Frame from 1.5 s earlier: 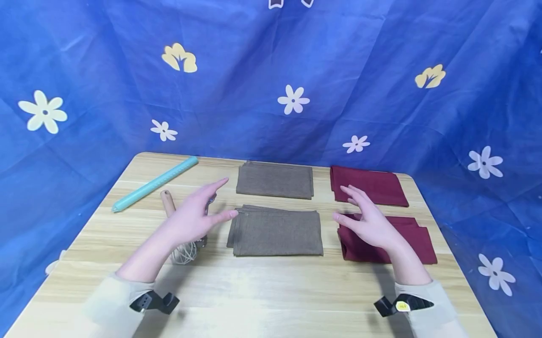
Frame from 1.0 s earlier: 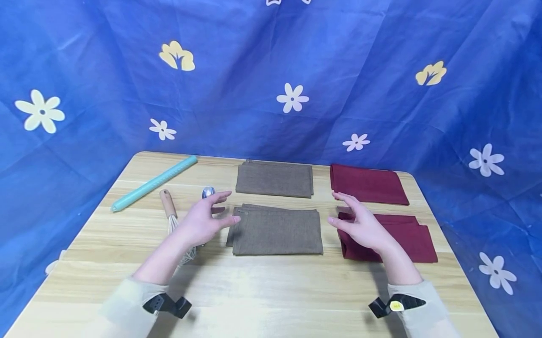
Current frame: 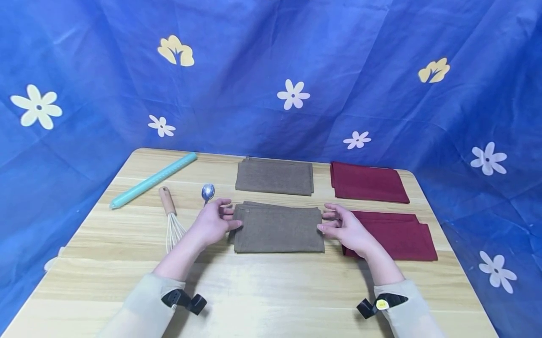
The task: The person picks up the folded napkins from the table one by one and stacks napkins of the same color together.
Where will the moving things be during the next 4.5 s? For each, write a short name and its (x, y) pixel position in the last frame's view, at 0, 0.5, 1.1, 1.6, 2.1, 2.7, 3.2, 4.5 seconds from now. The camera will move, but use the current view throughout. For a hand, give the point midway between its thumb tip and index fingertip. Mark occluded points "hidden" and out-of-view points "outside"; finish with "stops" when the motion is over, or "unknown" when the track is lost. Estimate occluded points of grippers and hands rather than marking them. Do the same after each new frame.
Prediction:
folded grey-brown napkin: (277, 228) (279, 229) (279, 229) (280, 229) (282, 220) (283, 206) (282, 192) (280, 173)
left hand: (222, 212) (227, 218) (229, 220) (228, 218) (228, 208) (227, 192) (227, 179) (228, 162)
right hand: (308, 217) (307, 218) (303, 220) (304, 218) (308, 209) (310, 195) (310, 183) (303, 167)

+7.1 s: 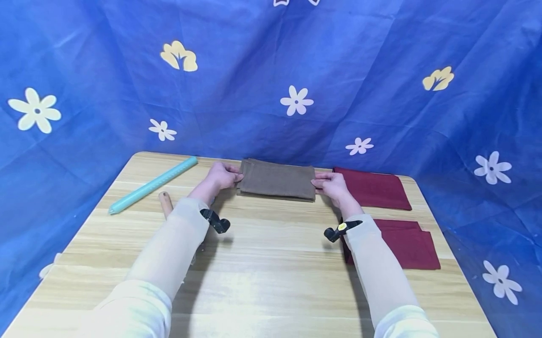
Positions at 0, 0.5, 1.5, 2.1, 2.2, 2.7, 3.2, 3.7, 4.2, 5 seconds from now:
left hand: (226, 173) (226, 174) (227, 176) (224, 175) (224, 175) (227, 174) (238, 176) (257, 184) (276, 195) (299, 212)
right hand: (299, 179) (299, 180) (300, 181) (306, 179) (308, 178) (321, 176) (340, 179) (363, 189) (386, 201) (406, 218)

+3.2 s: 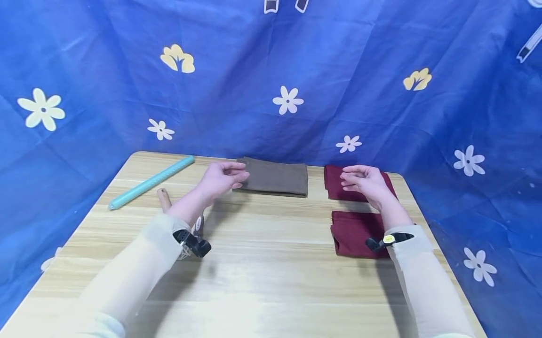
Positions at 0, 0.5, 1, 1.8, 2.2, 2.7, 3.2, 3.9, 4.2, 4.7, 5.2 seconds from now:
left hand: (233, 171) (251, 178) (269, 189) (291, 205) (305, 214) (321, 223) (321, 227) (327, 229) stops
right hand: (330, 174) (351, 182) (372, 194) (391, 210) (397, 217) (399, 226) (401, 231) (401, 231) (402, 231) (395, 232) (395, 229)

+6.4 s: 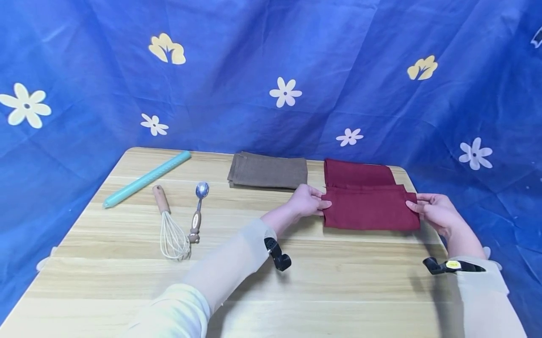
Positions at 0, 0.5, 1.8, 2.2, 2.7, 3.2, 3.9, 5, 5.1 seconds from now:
folded burgundy napkin: (370, 208) (368, 194) (362, 185) (362, 186) (362, 186) (364, 179) stops
left hand: (314, 201) (311, 189) (312, 177) (313, 181) (313, 184) (317, 178) stops
right hand: (392, 202) (390, 187) (385, 180) (383, 182) (383, 189) (386, 180) (384, 181) stops

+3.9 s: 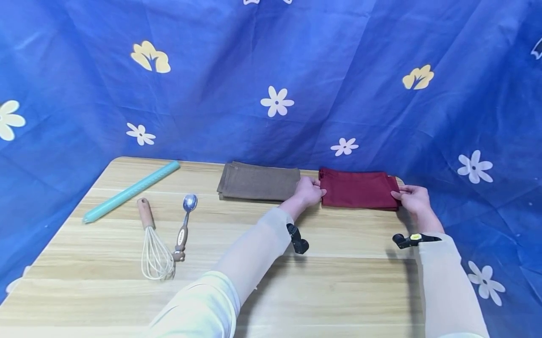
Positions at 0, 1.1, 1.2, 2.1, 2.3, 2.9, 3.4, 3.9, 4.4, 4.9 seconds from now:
left hand: (310, 188) (310, 189) (310, 189) (309, 190) (309, 189) (310, 188) (310, 188) (306, 184) (298, 172) (286, 165)
right hand: (381, 191) (382, 194) (383, 194) (382, 193) (382, 193) (384, 194) (385, 194) (393, 190) (389, 183) (381, 175)

